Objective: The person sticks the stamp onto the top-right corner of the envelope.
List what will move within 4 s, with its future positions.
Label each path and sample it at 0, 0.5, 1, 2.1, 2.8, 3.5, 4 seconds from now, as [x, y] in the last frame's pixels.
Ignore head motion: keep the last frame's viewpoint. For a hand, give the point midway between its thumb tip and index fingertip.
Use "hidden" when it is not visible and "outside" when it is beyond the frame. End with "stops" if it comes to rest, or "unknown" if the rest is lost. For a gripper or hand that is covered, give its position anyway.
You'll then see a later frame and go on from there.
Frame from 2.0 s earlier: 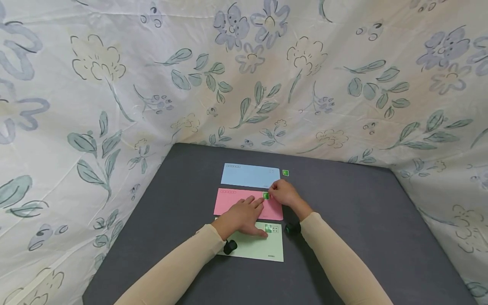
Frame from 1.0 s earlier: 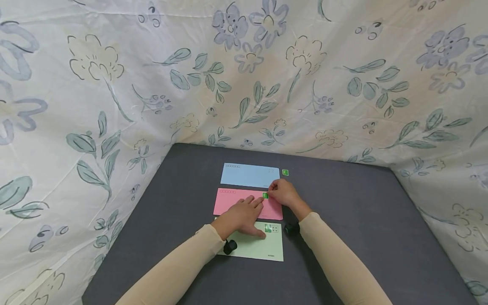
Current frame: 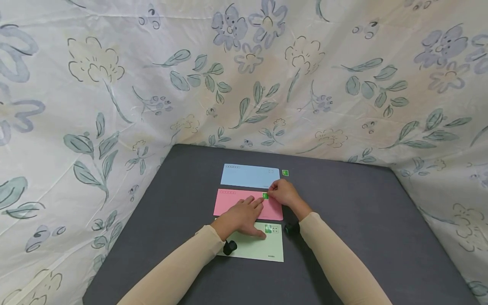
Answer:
left hand: [266, 222] [266, 222] [266, 222] [267, 220] [269, 210] [269, 193] [268, 190]

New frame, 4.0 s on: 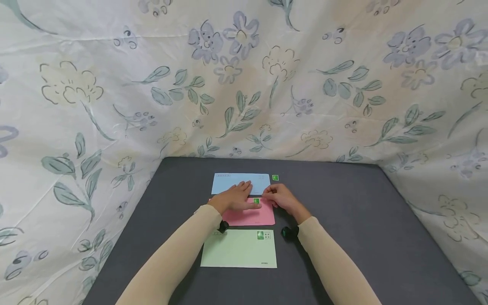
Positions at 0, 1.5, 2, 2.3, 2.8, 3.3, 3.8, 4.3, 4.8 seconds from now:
left hand: [258, 195] [252, 190] stops
right hand: [264, 196] [268, 190] [280, 185] [282, 181] [282, 173] stops

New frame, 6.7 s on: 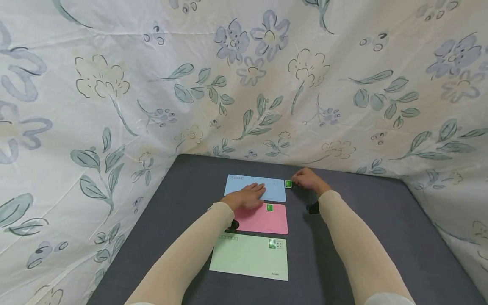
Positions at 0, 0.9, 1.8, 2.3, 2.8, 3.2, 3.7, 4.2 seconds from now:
green postage stamp: [288, 184] [283, 184] [279, 183] [276, 183] [273, 181] stops
right hand: [296, 182] [290, 182] [286, 181] [283, 181] [281, 180] stops

